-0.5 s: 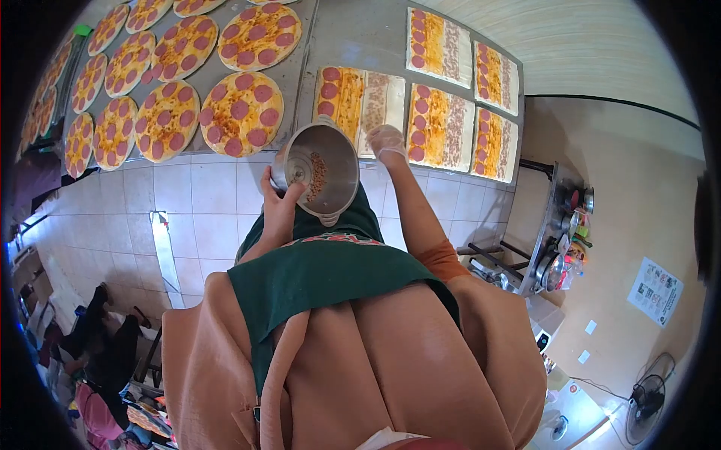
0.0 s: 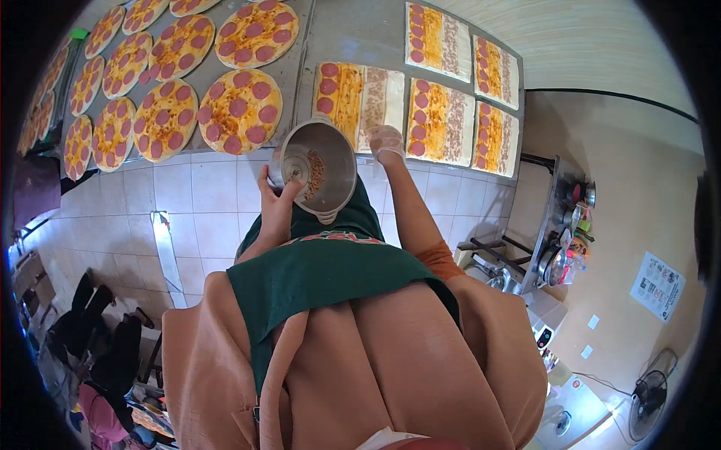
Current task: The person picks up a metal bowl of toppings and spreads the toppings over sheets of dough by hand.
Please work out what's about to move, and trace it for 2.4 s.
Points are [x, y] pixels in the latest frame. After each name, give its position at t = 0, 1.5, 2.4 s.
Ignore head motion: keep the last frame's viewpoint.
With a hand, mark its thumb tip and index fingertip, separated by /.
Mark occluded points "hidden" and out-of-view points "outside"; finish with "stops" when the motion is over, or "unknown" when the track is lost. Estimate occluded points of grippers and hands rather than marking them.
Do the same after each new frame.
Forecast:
left hand: [299, 180]/[271, 168] [297, 181]/[270, 168] [314, 180]/[284, 163]
right hand: [370, 137]/[373, 137] [378, 141]/[380, 140] [308, 189]/[313, 185]

